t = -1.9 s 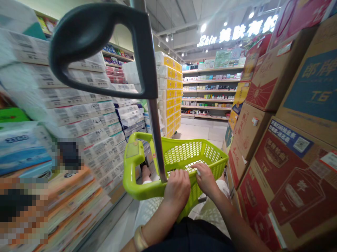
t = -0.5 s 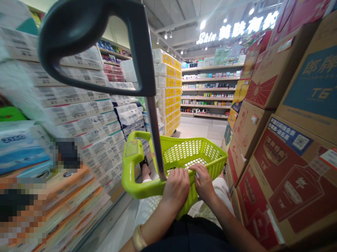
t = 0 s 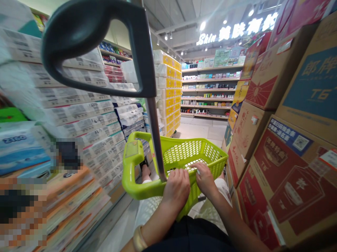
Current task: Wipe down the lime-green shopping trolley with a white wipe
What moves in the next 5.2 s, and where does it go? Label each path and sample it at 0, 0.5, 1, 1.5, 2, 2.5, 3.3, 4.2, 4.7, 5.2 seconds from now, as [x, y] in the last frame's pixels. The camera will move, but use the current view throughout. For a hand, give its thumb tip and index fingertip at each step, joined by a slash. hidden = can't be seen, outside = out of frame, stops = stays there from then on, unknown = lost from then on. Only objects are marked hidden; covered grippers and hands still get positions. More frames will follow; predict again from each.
lime-green shopping trolley: [175, 166] [175, 166] [175, 165] [180, 163] [176, 159] [170, 162] [167, 167] stops
white wipe: [198, 172] [195, 173] [195, 171] [203, 169] [190, 170] [206, 170] [189, 174] [200, 163] [189, 176] [200, 173]
left hand: [185, 179]/[184, 178] [186, 179]/[184, 177] [186, 180]/[184, 177] [173, 166]/[169, 168] [180, 172]/[182, 164] [175, 174]/[175, 169] [178, 182]/[179, 174] stops
right hand: [198, 174]/[188, 168] [196, 175]/[186, 169] [198, 173]/[187, 168] [206, 171]/[197, 166] [193, 172]/[184, 164] [206, 171]/[200, 162] [190, 171]/[183, 169] [198, 162]/[194, 159] [187, 176]/[185, 174] [198, 172]/[195, 167]

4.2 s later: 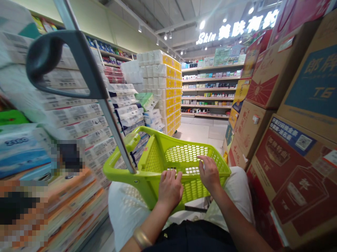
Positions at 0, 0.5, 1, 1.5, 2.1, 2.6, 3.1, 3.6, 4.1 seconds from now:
white wipe: [202, 164] [190, 177] [201, 173] [203, 173] [191, 177] [187, 180] [188, 180] stops
right hand: [200, 162]/[195, 159] [189, 177]/[187, 174] [200, 172]/[196, 168] [202, 172]/[199, 167] [192, 177]/[187, 170] [188, 180]/[183, 173] stops

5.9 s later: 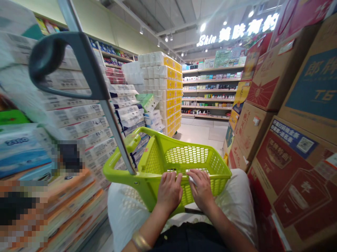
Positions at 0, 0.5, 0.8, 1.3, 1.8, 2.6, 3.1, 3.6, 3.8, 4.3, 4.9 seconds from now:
white wipe: [191, 179] [194, 178] [201, 176] [199, 177] [201, 176] [199, 175] [206, 175] [201, 178] [208, 176] stops
left hand: [178, 185]/[181, 175] [178, 185]/[181, 175] [178, 186]/[181, 175] [178, 185]/[181, 175] [178, 185]/[182, 174] [185, 184]/[188, 172] [182, 183]/[188, 171] [182, 185]/[186, 172] stops
right hand: [191, 180]/[186, 174] [194, 178]/[189, 173] [201, 175]/[196, 170] [199, 177]/[194, 172] [202, 177]/[197, 172] [200, 176]/[195, 172] [206, 176]/[201, 170] [202, 177]/[198, 172] [209, 175]/[205, 170] stops

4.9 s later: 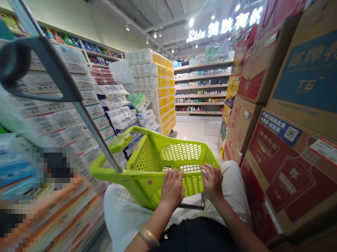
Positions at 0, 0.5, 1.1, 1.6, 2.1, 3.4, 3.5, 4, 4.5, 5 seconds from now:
white wipe: [204, 173] [201, 173] [207, 171] [205, 173] [201, 173] [202, 176] [202, 176] [201, 175] [189, 177] [193, 175]
right hand: [204, 172]/[200, 168] [202, 173]/[197, 168] [207, 171]/[203, 166] [205, 171]/[201, 167] [202, 173]/[197, 168] [202, 175]/[198, 170] [202, 175]/[198, 170] [201, 175]/[196, 170] [189, 177]/[184, 170] [193, 173]/[189, 169]

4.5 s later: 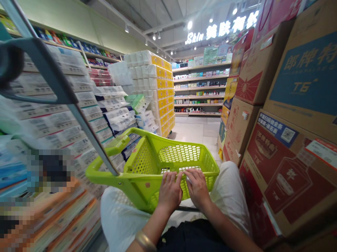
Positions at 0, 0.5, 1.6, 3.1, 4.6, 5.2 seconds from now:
white wipe: [188, 178] [192, 177] [189, 179] [194, 176] [202, 174] [197, 176]
right hand: [188, 179]/[183, 172] [192, 175]/[187, 170] [190, 177]/[185, 172] [194, 175]/[190, 169] [201, 172]/[197, 168] [198, 175]/[193, 170]

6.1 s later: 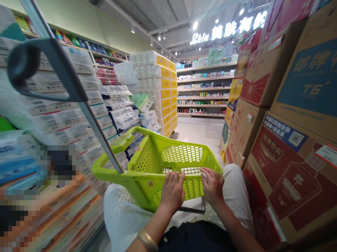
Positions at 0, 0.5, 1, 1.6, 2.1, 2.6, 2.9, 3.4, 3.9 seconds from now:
white wipe: [204, 176] [202, 177] [201, 179] [200, 179] [200, 180] stops
right hand: [203, 174]/[199, 170] [201, 176]/[196, 171] [201, 177]/[195, 172] [200, 178]/[195, 173] stops

